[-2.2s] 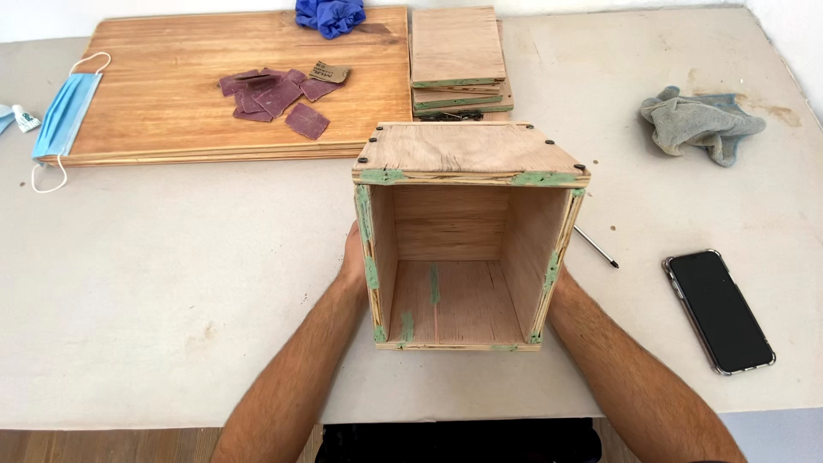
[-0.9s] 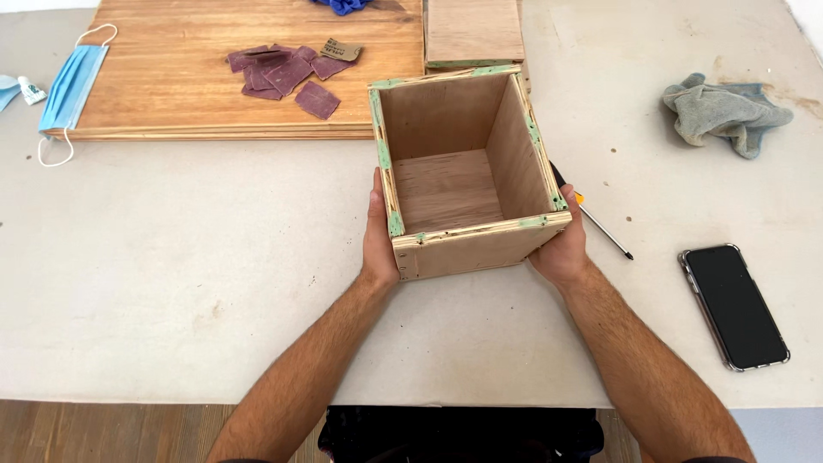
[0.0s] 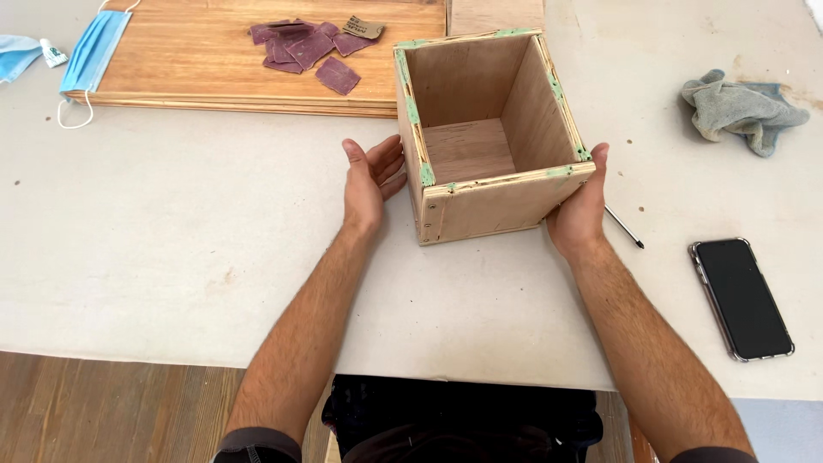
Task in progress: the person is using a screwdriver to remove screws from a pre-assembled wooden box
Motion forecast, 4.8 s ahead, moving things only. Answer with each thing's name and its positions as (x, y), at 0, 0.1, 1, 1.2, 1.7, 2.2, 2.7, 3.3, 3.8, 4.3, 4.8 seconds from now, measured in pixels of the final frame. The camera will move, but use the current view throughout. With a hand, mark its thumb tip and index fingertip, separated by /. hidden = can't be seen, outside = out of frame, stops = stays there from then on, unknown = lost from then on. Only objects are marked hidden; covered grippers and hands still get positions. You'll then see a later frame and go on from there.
plywood box: (489, 141) (489, 143) (482, 142) (482, 142) (482, 142) (486, 141) (479, 141) (445, 120) (488, 112) (520, 159) (505, 147)
yellow and black screwdriver: (613, 216) (613, 216) (582, 182) (577, 184) (593, 155) (591, 159) (580, 233) (594, 180) (606, 226) (534, 69) outside
left hand: (341, 144)/(399, 135) (347, 142)/(400, 145) (400, 154)/(398, 139) (404, 154)/(403, 139) (413, 213)/(408, 113) (483, 218)/(440, 169) (401, 166)/(396, 127) (340, 135)/(388, 112) (370, 148)/(426, 136) (402, 168)/(474, 172) (417, 194)/(515, 219)
right hand: (607, 142)/(549, 128) (598, 147)/(551, 131) (567, 189)/(576, 168) (560, 184)/(568, 170) (588, 168)/(593, 157) (571, 167)/(581, 156) (566, 168)/(543, 174) (594, 172)/(549, 164) (594, 265)/(552, 185) (505, 99)/(518, 78) (419, 14)/(454, 36)

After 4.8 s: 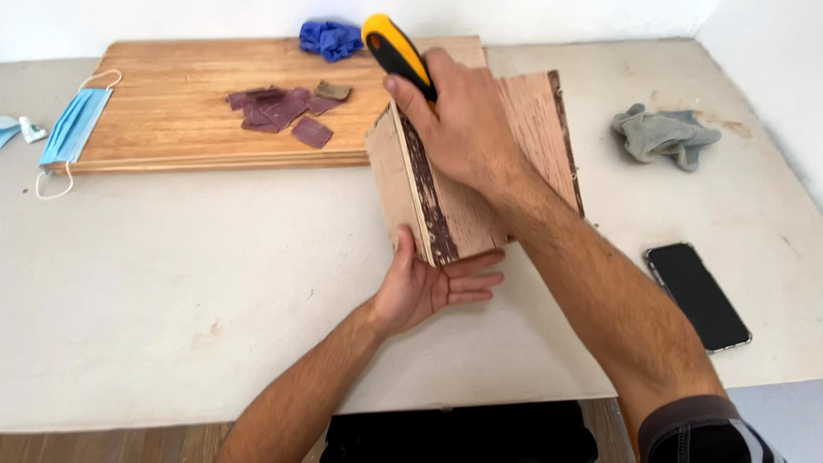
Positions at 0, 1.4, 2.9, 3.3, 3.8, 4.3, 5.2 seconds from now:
plywood box: (473, 180) (475, 153) (479, 209) (470, 192) (487, 160) (479, 145) (475, 154)
yellow and black screwdriver: (404, 64) (377, 66) (449, 50) (652, 101) (643, 58) (588, 43) (591, 71)
left hand: (400, 228)/(490, 243) (422, 229)/(415, 191) (429, 271)/(417, 225) (393, 235)/(392, 207) (524, 199)/(526, 175) (545, 188)/(547, 204) (549, 205)/(544, 206)
right hand: (389, 78)/(419, 93) (367, 77)/(394, 81) (429, 66)/(441, 72) (683, 31)/(685, 10) (640, 18)/outside (561, 53)/outside (578, 101)/(621, 5)

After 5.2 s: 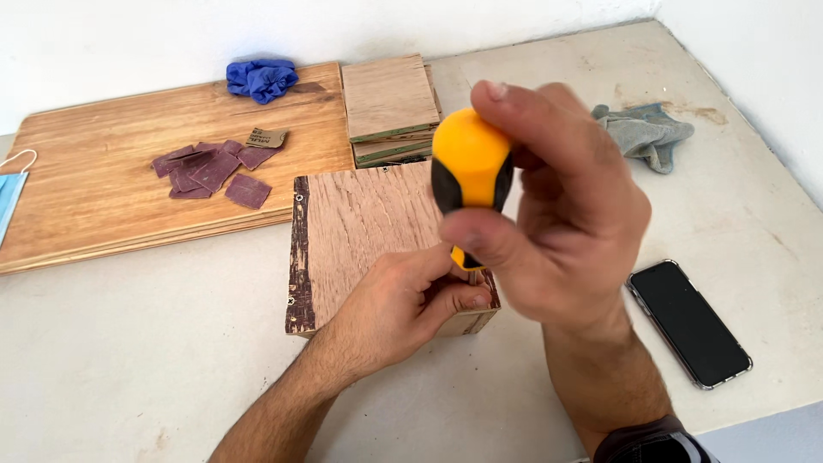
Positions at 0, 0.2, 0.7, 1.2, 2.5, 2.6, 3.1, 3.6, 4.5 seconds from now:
yellow and black screwdriver: (471, 186) (496, 187) (494, 192) (486, 173) (501, 174) (487, 179) (482, 180) (492, 188) (475, 179)
left hand: (481, 293)/(475, 295) (466, 286)/(506, 276) (480, 292)/(478, 296) (485, 293)/(458, 293) (487, 285)/(493, 287) (489, 290)/(491, 293) (482, 286)/(504, 278) (500, 309)/(493, 271) (478, 288)/(487, 293)
right hand: (459, 231)/(496, 94) (562, 181)/(528, 75) (539, 226)/(535, 100) (425, 197)/(528, 79) (464, 182)/(537, 84) (521, 202)/(561, 58) (533, 182)/(502, 96) (457, 250)/(520, 88) (443, 227)/(492, 68)

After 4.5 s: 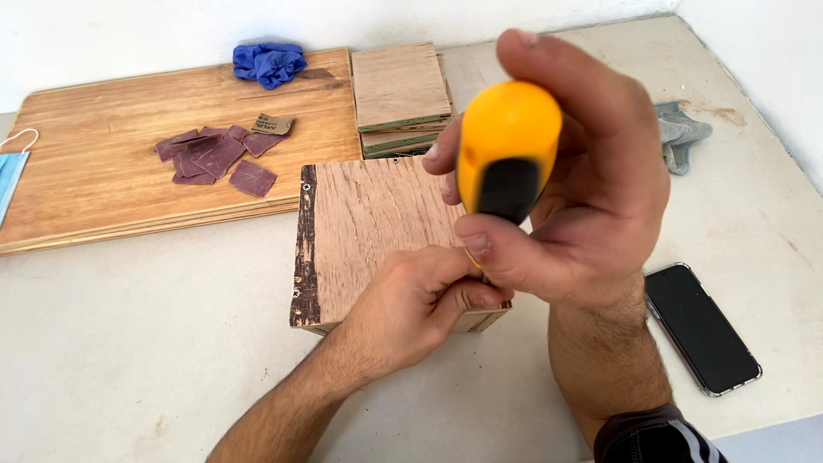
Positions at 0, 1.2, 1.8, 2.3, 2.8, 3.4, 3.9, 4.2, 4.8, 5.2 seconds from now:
plywood box: (391, 238) (389, 239) (394, 239) (395, 246) (395, 246) (395, 246) (395, 246) (395, 246) (414, 247) (392, 252)
yellow and black screwdriver: (502, 174) (504, 182) (550, 155) (651, 149) (641, 164) (547, 234) (538, 235) (543, 211) (475, 190) (501, 192)
metal screw: hidden hidden hidden hidden (444, 264) (334, 259) (283, 257) stops
left hand: (490, 287)/(499, 292) (509, 306)/(494, 294) (520, 325)/(478, 285) (507, 312)/(499, 298) (469, 276)/(437, 265) (298, 247)/(275, 260) (299, 220)/(275, 247) (303, 214)/(285, 235) (341, 235)/(320, 244) (379, 212)/(376, 214)
right hand: (463, 223)/(528, 52) (457, 262)/(516, 68) (541, 201)/(606, 29) (731, 143)/(636, 102) (722, 166)/(643, 98) (604, 198)/(568, 108) (559, 200)/(553, 89) (522, 214)/(546, 88) (448, 253)/(517, 100) (426, 262)/(503, 96)

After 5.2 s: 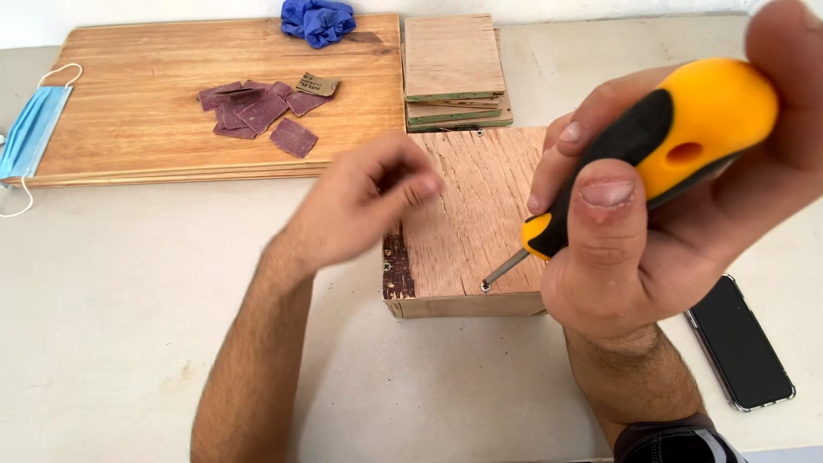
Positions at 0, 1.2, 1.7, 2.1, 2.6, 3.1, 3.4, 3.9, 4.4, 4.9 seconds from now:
yellow and black screwdriver: (624, 167) (544, 164) (572, 175) (555, 167) (570, 165) (571, 168) (581, 164) (571, 162) (557, 176) (582, 157)
left hand: (438, 184)/(432, 186) (503, 293)/(508, 286) (511, 287)/(510, 294) (512, 296)/(505, 291) (517, 276)/(530, 282) (524, 285)/(514, 285) (532, 300)/(507, 275) (515, 277)/(517, 280) (519, 282)/(531, 275) (516, 275)/(540, 261)
right hand: (525, 234)/(639, 61) (541, 203)/(661, 19) (492, 232)/(662, 70) (560, 225)/(637, 77) (587, 200)/(651, 43) (608, 207)/(647, 67) (591, 193)/(694, 61) (550, 208)/(678, 43) (589, 225)/(707, 28) (620, 206)/(698, 33)

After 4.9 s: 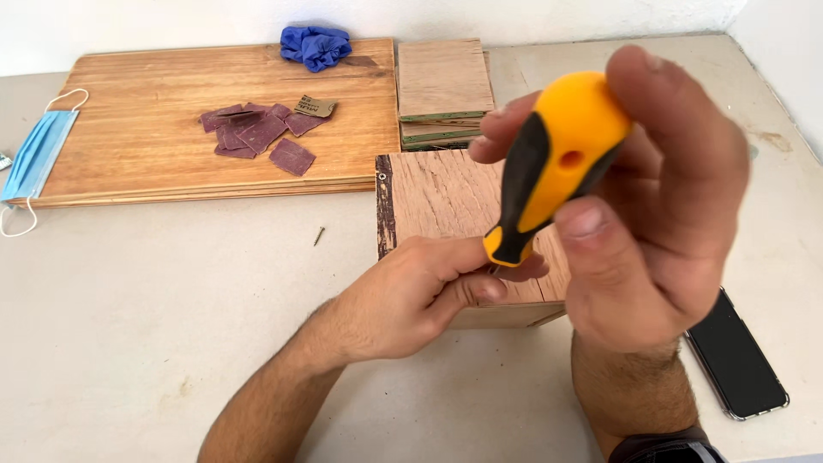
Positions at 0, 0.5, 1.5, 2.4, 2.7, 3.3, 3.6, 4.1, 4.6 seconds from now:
yellow and black screwdriver: (547, 174) (598, 197) (539, 166) (562, 162) (536, 164) (635, 173) (619, 173) (589, 166) (536, 154)
metal screw: hidden hidden hidden hidden hidden hidden (350, 213) (327, 236) (326, 244)
left hand: (501, 284)/(525, 271) (526, 311)/(494, 282) (515, 301)/(497, 253) (505, 297)/(500, 276) (520, 335)/(489, 274) (500, 287)/(460, 269) (355, 191)/(352, 201) (330, 220)/(333, 226) (380, 181)/(399, 161)
right hand: (583, 217)/(637, 67) (515, 217)/(614, 76) (473, 220)/(584, 78) (476, 214)/(569, 92) (470, 211)/(563, 96) (629, 191)/(662, 131) (652, 159)/(628, 114) (610, 164)/(625, 73) (523, 154)/(528, 83)

